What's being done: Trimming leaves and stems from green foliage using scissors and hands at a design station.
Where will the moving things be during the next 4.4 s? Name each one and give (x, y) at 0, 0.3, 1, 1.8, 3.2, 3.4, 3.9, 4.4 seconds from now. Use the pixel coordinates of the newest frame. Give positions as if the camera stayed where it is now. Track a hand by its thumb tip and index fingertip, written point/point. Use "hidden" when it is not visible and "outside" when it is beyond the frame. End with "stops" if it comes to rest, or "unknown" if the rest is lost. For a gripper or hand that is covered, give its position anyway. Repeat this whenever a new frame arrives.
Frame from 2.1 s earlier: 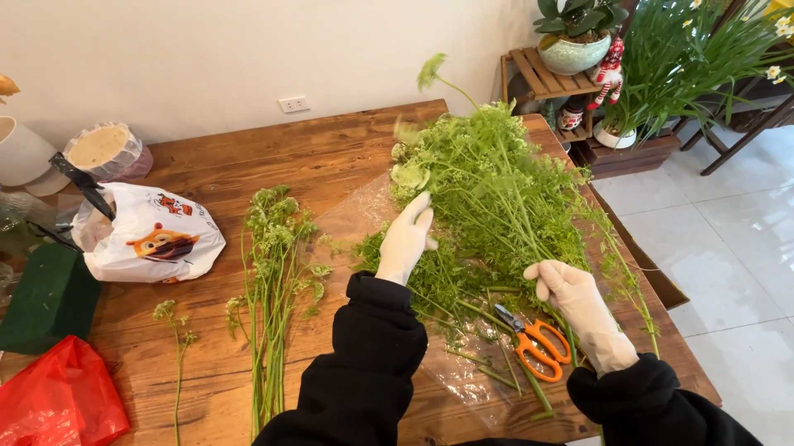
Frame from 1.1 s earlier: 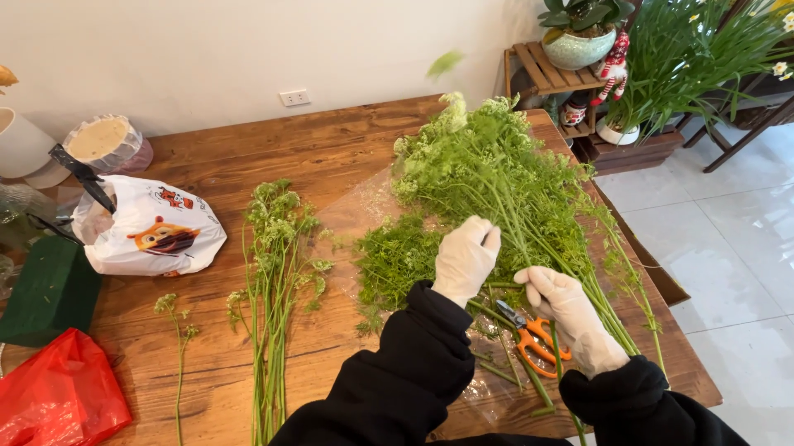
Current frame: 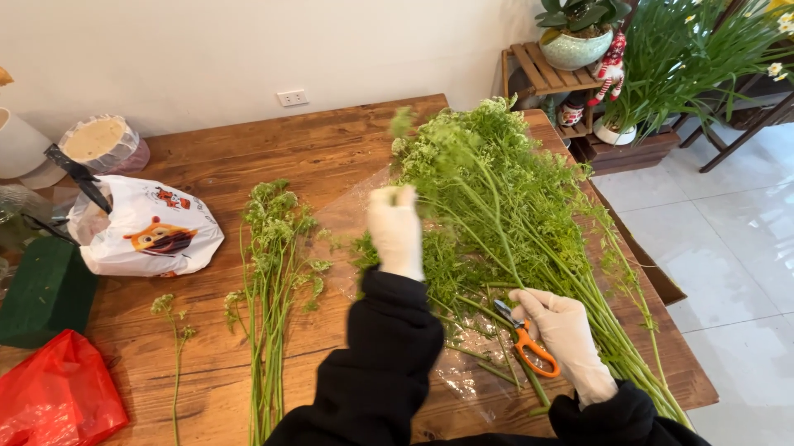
flowering green stem: (502, 229) (501, 230) (495, 235) (480, 239) (464, 227) (463, 232) (554, 222) (518, 237)
left hand: (417, 189)/(409, 191) (439, 213)/(433, 205) (439, 198)/(425, 164) (395, 187)/(374, 161) (433, 186)/(431, 188) (392, 166)/(395, 178) (423, 253)/(405, 210) (449, 234)/(464, 177)
right hand: (519, 293)/(507, 295) (521, 293)/(508, 295) (520, 303)/(510, 304) (527, 313)/(526, 306) (517, 311)/(512, 309) (517, 310)/(512, 309) (565, 294)/(551, 319) (554, 304)/(551, 341)

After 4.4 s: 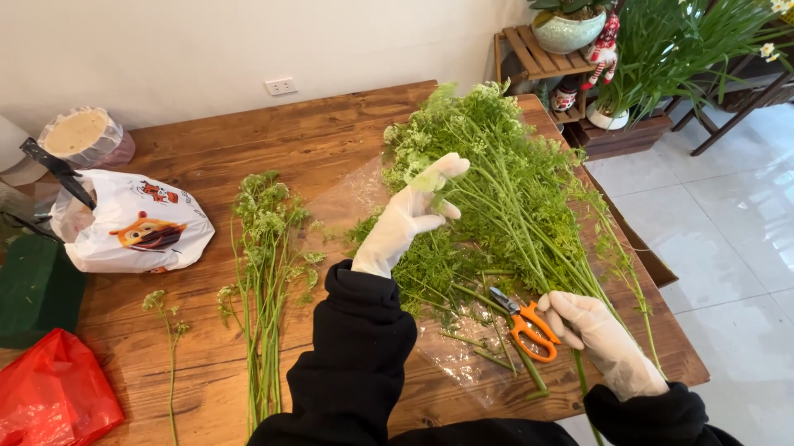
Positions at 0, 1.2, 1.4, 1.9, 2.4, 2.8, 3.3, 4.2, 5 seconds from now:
flowering green stem: (515, 223) (508, 241) (506, 240) (509, 237) (508, 237) (512, 232) (523, 233) (517, 236) (491, 236)
left hand: (446, 221)/(460, 163) (457, 216)/(425, 177) (469, 210)/(442, 187) (410, 175)/(417, 179) (430, 209)/(435, 214) (382, 200)/(385, 202) (420, 192)/(427, 185) (427, 193)/(427, 187) (404, 192)/(406, 185)
right hand: (553, 290)/(550, 326) (549, 297)/(535, 320) (543, 297)/(531, 321) (550, 298)/(536, 321) (548, 296)/(534, 318) (552, 299)/(539, 321) (563, 299)/(560, 325) (557, 305)/(559, 335) (552, 310)/(552, 338)

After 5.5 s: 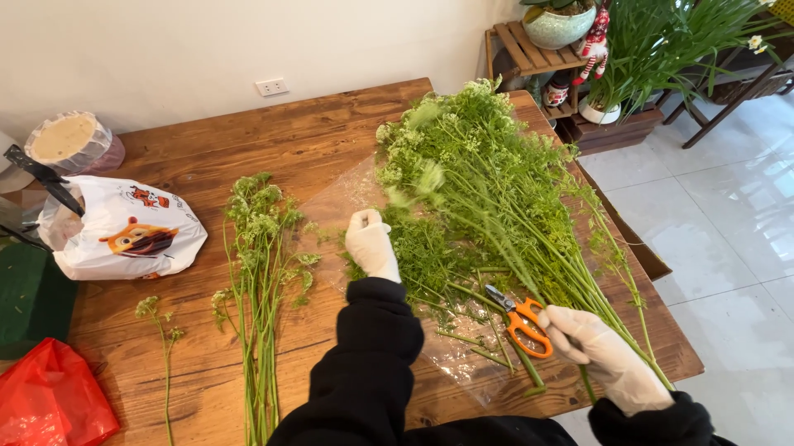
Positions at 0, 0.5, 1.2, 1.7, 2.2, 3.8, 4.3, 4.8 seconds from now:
flowering green stem: (496, 242) (509, 195) (317, 193) (225, 289) hidden hidden hidden hidden
branched leafy green stem: (615, 248) (615, 248) (615, 248) (615, 248) (622, 252) hidden hidden (638, 136)
left hand: (374, 215)/(381, 214) (523, 315)/(521, 283) (333, 236)/(346, 233) (228, 376)/(244, 374) (312, 296)/(310, 285) (449, 248)/(446, 233) (429, 242)/(425, 233) (479, 207)/(487, 208)
right hand: (548, 309)/(537, 331) (525, 250)/(514, 256) (525, 334)/(525, 307) (578, 325)/(573, 312) (616, 324)/(625, 314) unknown

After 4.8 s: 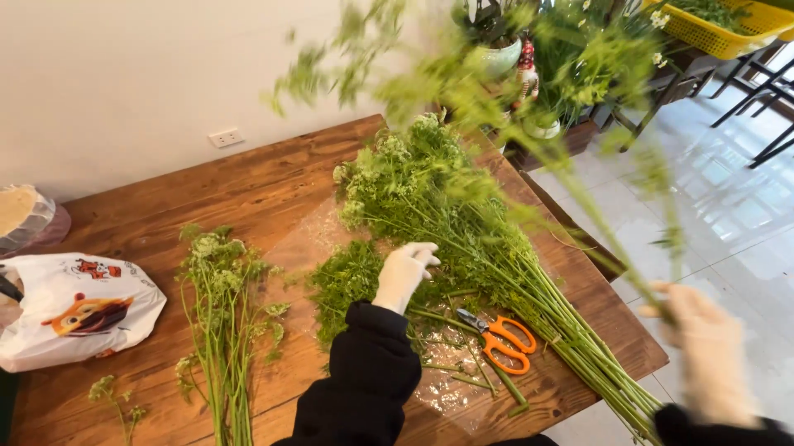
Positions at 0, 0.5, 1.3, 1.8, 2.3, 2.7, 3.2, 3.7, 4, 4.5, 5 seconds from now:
branched leafy green stem: (558, 167) (428, 216) (414, 233) (410, 240) (406, 243) (405, 250) (379, 262) stops
leafy green side branch: hidden hidden hidden hidden hidden hidden (455, 194) (512, 185) (544, 173) (496, 184) (549, 174)
orange-handled scissors: (501, 341) (501, 341) (500, 342) (528, 344) (510, 342) (503, 361) stops
left hand: (428, 248)/(437, 246) (463, 270)/(463, 262) (454, 278)/(460, 279) (451, 286)/(454, 284) (455, 288)/(458, 293) (463, 294)/(463, 303) (472, 280)/(450, 272) (434, 294)/(432, 292) (378, 298)/(364, 294) (468, 274)/(463, 263) (439, 311)/(444, 317)
right hand: (671, 290)/(653, 287) (513, 292)/(505, 282) (512, 360)/(501, 315) (527, 359)/(527, 330) (512, 354)/(507, 331) (487, 291)/(481, 279) (451, 236)/(445, 229) (489, 205)/(487, 210) (519, 199)/(517, 196) (468, 226)/(467, 227) (524, 194)/(522, 198)

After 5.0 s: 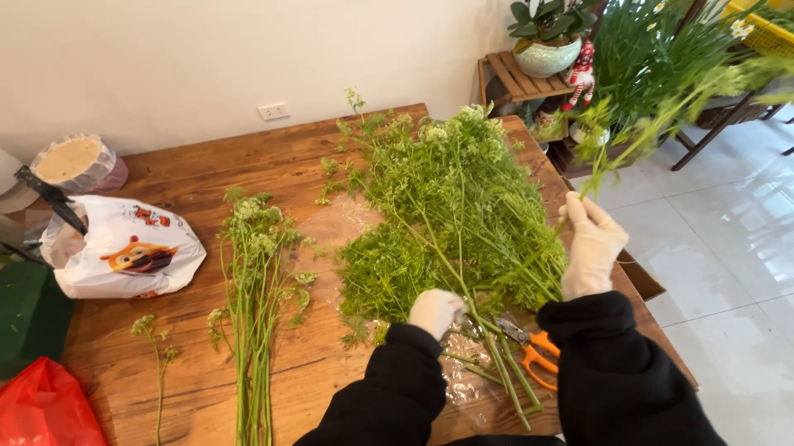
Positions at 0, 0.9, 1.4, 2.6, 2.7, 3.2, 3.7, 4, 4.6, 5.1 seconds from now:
leafy green side branch: (595, 180) (490, 218) (493, 215) (489, 212) (481, 212) (517, 210) (480, 229) (469, 239) (453, 247) (515, 234)
left hand: (460, 304)/(464, 311) (463, 245)/(472, 241) (488, 254)/(483, 253) (487, 261)/(482, 258) (485, 260)/(483, 266) (424, 282)/(406, 250) (461, 252)/(456, 216) (453, 244)/(452, 244) (413, 234)/(418, 238) (433, 279)/(422, 225)
right hand: (565, 197)/(562, 201) (483, 282)/(486, 275) (482, 277)/(489, 270) (485, 271)/(488, 264) (480, 271)/(485, 263) (512, 258)/(510, 250) (506, 269)/(503, 262) (502, 284)/(498, 276) (498, 284)/(499, 274) (530, 275)/(530, 268)

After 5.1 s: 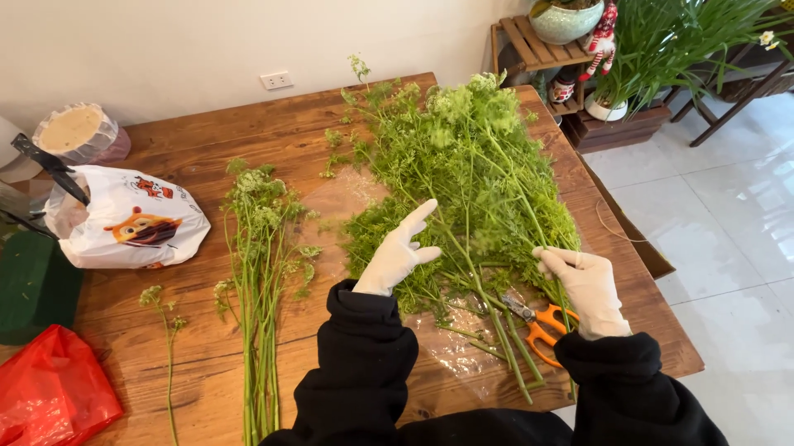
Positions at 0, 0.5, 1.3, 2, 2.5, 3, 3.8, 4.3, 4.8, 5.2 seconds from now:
leafy green side branch: (527, 211) (524, 215) (506, 221) (509, 233) (505, 231) (488, 232) (490, 227) (488, 203) (484, 217) (485, 215)
left hand: (441, 256)/(430, 200) (483, 247)/(475, 196) (459, 219)/(457, 211) (369, 200)/(376, 199) (447, 196)/(452, 195) (485, 219)/(481, 219) (491, 214)/(495, 209) (499, 225)/(492, 198) (455, 217)/(451, 196) (450, 217)/(450, 207)
right hand: (541, 253)/(541, 245) (538, 258)/(537, 251) (530, 264)/(532, 257) (538, 278)/(540, 274) (529, 277)/(521, 275) (510, 282)/(509, 273) (515, 291)/(506, 282) (509, 240)/(500, 234) (501, 241)/(491, 252) (502, 250)/(491, 263)

